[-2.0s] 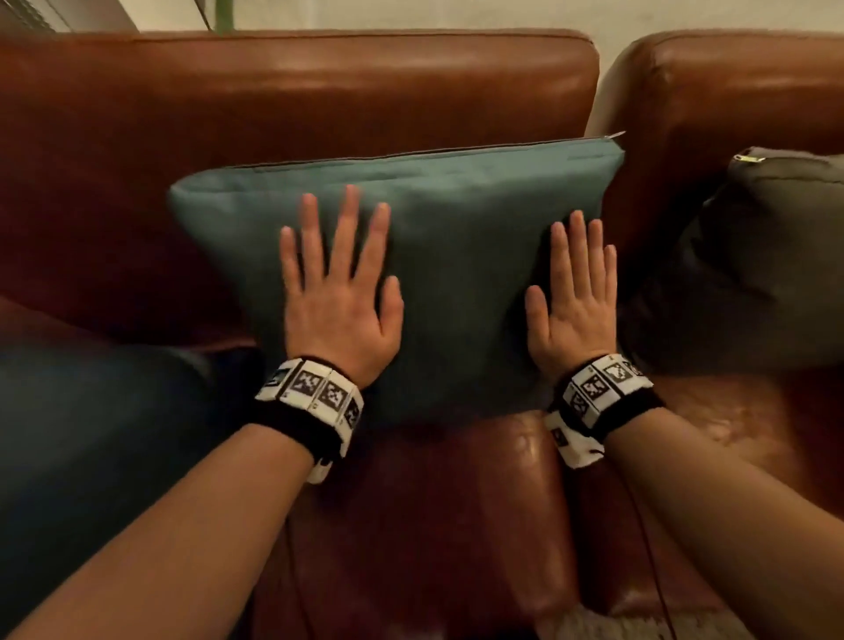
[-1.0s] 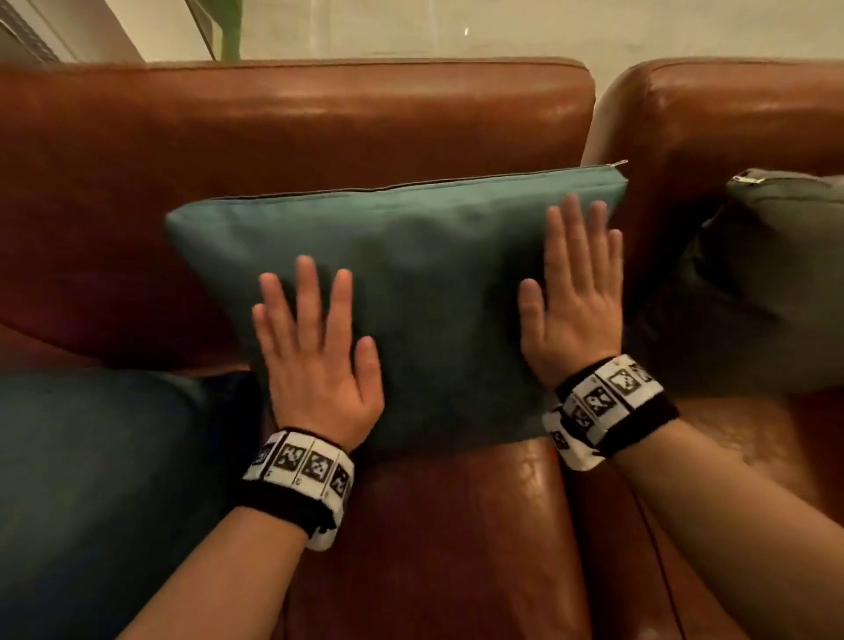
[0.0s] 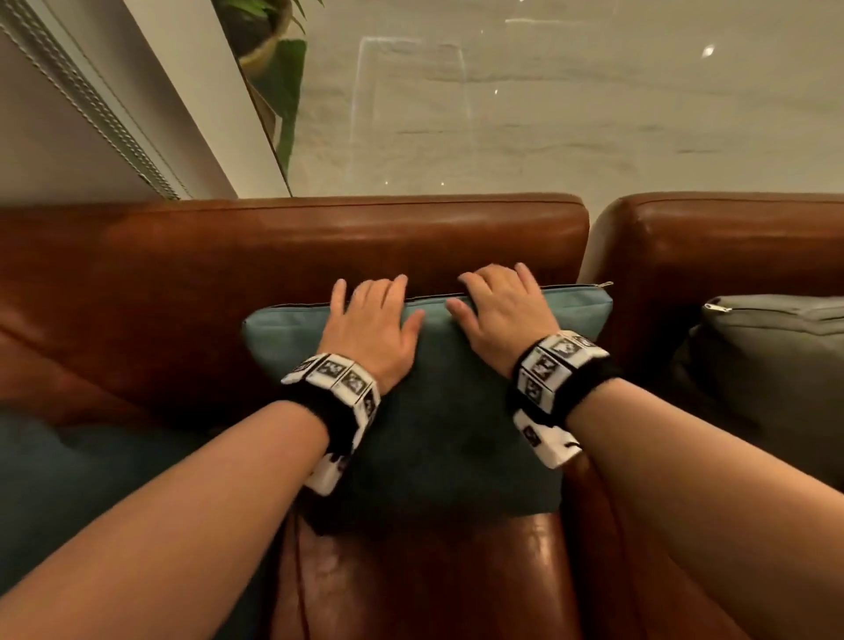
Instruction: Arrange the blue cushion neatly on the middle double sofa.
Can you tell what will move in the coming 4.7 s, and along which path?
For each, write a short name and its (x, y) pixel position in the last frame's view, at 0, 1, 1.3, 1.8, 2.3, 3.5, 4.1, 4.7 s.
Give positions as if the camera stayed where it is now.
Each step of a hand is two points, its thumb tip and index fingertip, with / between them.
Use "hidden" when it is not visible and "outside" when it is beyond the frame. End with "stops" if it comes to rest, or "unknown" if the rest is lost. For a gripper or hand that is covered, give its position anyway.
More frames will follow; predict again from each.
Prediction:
left hand: (418, 317)/(402, 285) (245, 355)/(271, 348) (249, 355)/(257, 363) (260, 370)/(277, 375) (263, 380)/(274, 377) (290, 429)/(299, 423) (301, 473)/(309, 454) (303, 492)/(304, 486)
right hand: (449, 302)/(462, 282) (604, 319)/(588, 316) (613, 316)/(605, 326) (612, 327)/(606, 344) (620, 318)/(602, 328) (586, 387)/(568, 397) (562, 433)/(561, 426) (553, 456)/(556, 455)

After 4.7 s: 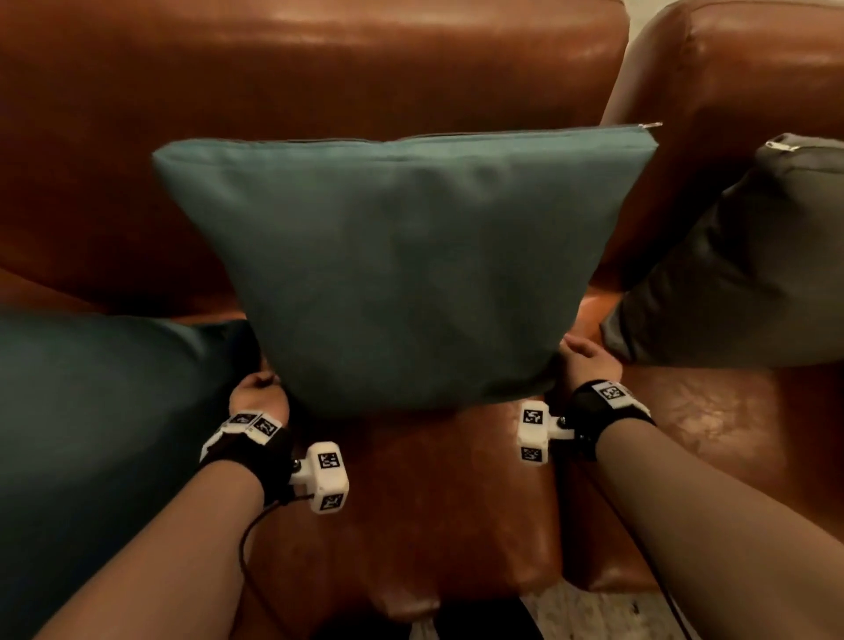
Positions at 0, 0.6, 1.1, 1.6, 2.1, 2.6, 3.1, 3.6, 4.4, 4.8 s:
blue zippered cushion: (409, 264) (420, 273) (423, 274) (423, 279) (429, 287) (422, 278) (422, 280) (424, 281) (416, 282) (416, 271)
left hand: (273, 382)/(275, 377) (264, 346)/(217, 300) (319, 189)/(289, 125) (391, 151)/(374, 139) (332, 157)/(297, 162) (163, 180)/(184, 185) (193, 202)/(193, 197) (181, 185)/(175, 184) (188, 221)/(193, 229) (201, 247)/(229, 260)
right hand: (547, 341)/(550, 339) (628, 269)/(634, 237) (550, 156)/(561, 105) (441, 146)/(458, 135) (515, 136)/(544, 144) (667, 114)/(644, 127) (652, 141)/(627, 162) (655, 161)/(644, 175) (633, 181)/(627, 180) (620, 215)/(628, 206)

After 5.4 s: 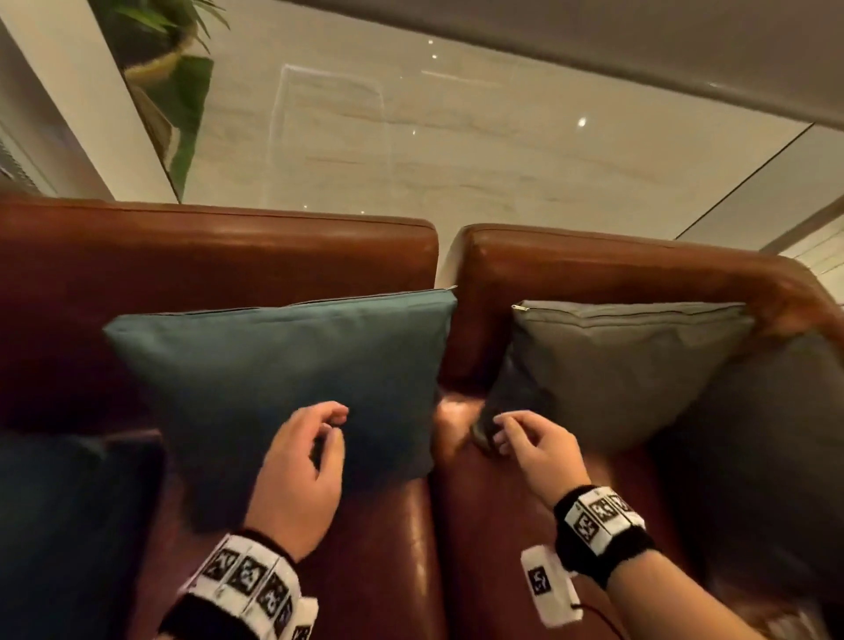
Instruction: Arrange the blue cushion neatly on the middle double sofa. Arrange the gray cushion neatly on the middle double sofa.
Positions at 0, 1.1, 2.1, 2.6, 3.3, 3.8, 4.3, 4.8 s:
gray zippered cushion: (613, 372) (585, 372) (548, 380) (546, 382) (549, 369) (537, 364) (547, 367) (549, 363)
left hand: (335, 431)/(350, 415) (576, 293)/(564, 303) (589, 313)/(566, 290) (519, 296)/(487, 295) (541, 349)/(541, 314) (598, 406)/(612, 373) (562, 353)/(565, 316) (555, 337)/(555, 308)
right hand: (505, 423)/(494, 427) (708, 305)/(708, 309) (598, 315)/(592, 302) (680, 309)/(673, 299) (584, 375)/(581, 337) (626, 365)/(640, 329) (589, 362)/(589, 327) (554, 425)/(540, 399)

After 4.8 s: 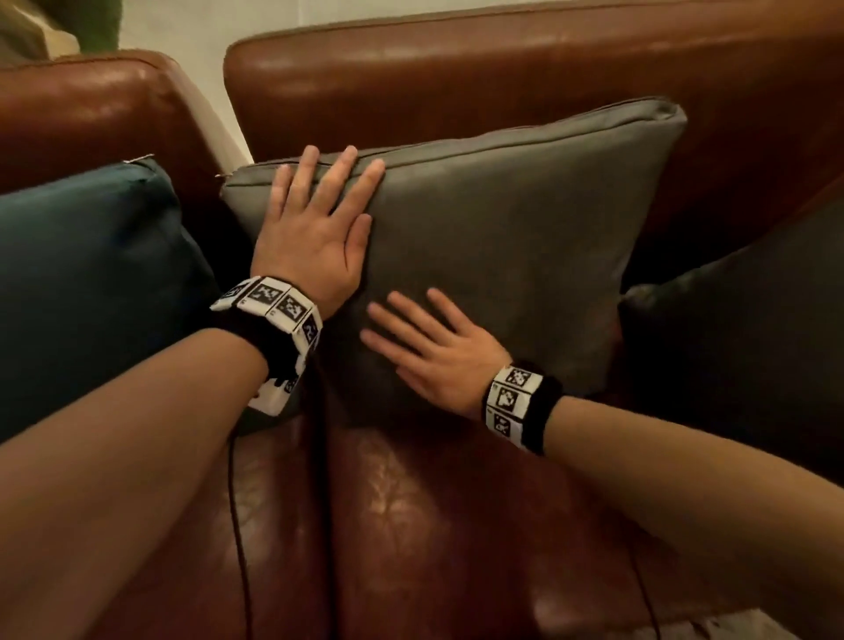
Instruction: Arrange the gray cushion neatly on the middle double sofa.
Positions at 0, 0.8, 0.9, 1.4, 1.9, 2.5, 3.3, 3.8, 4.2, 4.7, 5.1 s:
gray zippered cushion: (464, 261) (445, 263) (448, 259) (451, 261) (458, 271) (450, 263) (478, 263) (466, 277) (465, 268) (463, 276) (460, 279)
left hand: (366, 218)/(371, 167) (374, 357)/(329, 322) (378, 296)/(342, 247) (370, 274)/(334, 214) (437, 211)/(423, 154) (433, 241)/(441, 183) (373, 197)/(345, 147) (433, 160)/(406, 172) (351, 168)/(320, 176) (260, 227)/(258, 232) (256, 255)/(274, 264)
right hand: (405, 360)/(372, 324) (467, 262)/(461, 196) (407, 298)/(378, 248) (523, 245)/(542, 176) (553, 342)/(588, 339) (465, 246)/(460, 179) (614, 161)/(640, 92) (487, 151)/(517, 157) (581, 112)/(613, 140) (707, 152)/(672, 179) (679, 162)/(655, 183)

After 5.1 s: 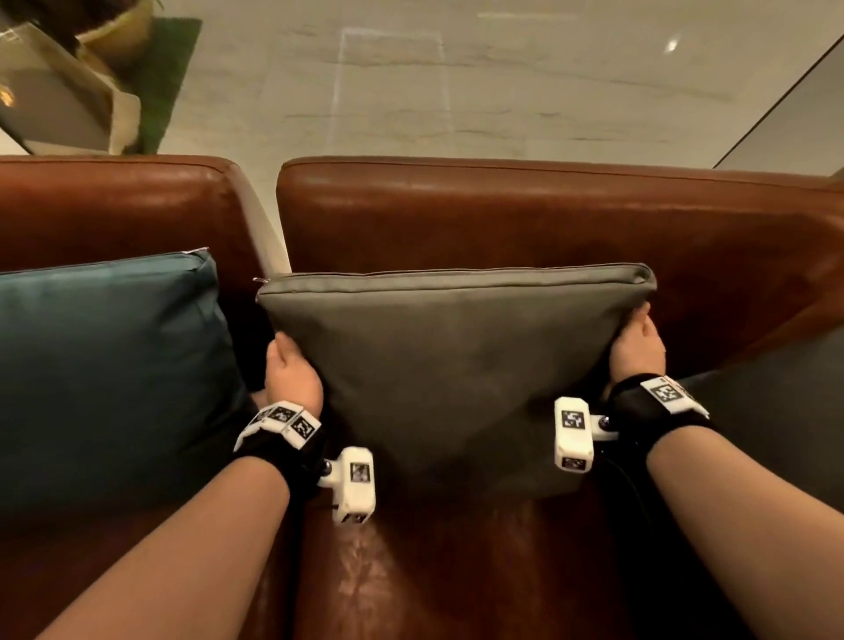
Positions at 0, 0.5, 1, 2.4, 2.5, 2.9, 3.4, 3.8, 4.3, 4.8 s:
left hand: (275, 333)/(288, 338) (280, 365)/(291, 366) (296, 383)/(304, 378) (296, 422)/(301, 412) (308, 424)/(314, 417) (305, 432)/(309, 418) (303, 459)/(304, 454) (311, 459)/(304, 455) (421, 279)/(411, 255) (366, 287)/(338, 292)
right hand: (647, 302)/(629, 310) (639, 322)/(618, 335) (615, 361)/(592, 371) (607, 396)/(593, 397) (580, 409)/(579, 409) (594, 412)/(595, 409) (599, 435)/(595, 426) (588, 432)/(586, 432) (470, 270)/(481, 269) (541, 276)/(563, 281)

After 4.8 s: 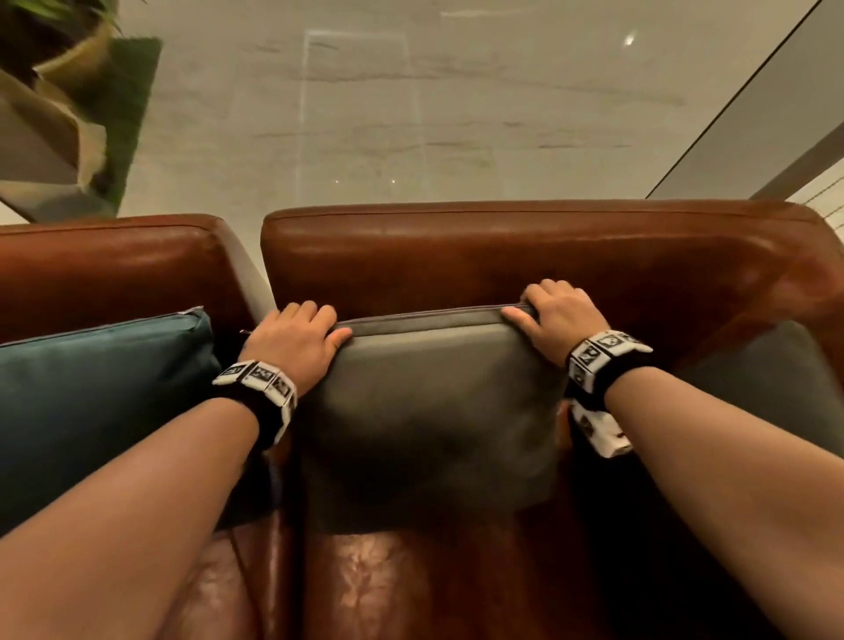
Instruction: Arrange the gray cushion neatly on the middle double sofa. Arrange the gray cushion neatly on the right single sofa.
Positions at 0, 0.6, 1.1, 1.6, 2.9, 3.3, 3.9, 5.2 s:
gray zippered cushion: (430, 416) (426, 392) stops
dark gray zippered cushion: (752, 429) (752, 429) (752, 429) (813, 559) (789, 547) (774, 539) (784, 546) (761, 533)
left hand: (348, 330)/(323, 334) (377, 404)/(377, 386) outside outside (776, 452)/(837, 435) (779, 448)/(832, 430) (685, 467)/(701, 423) (824, 460)/outside
right hand: (503, 309)/(523, 310) (593, 411)/(595, 382) outside outside outside (659, 539)/(669, 496) outside (664, 631)/(647, 571)

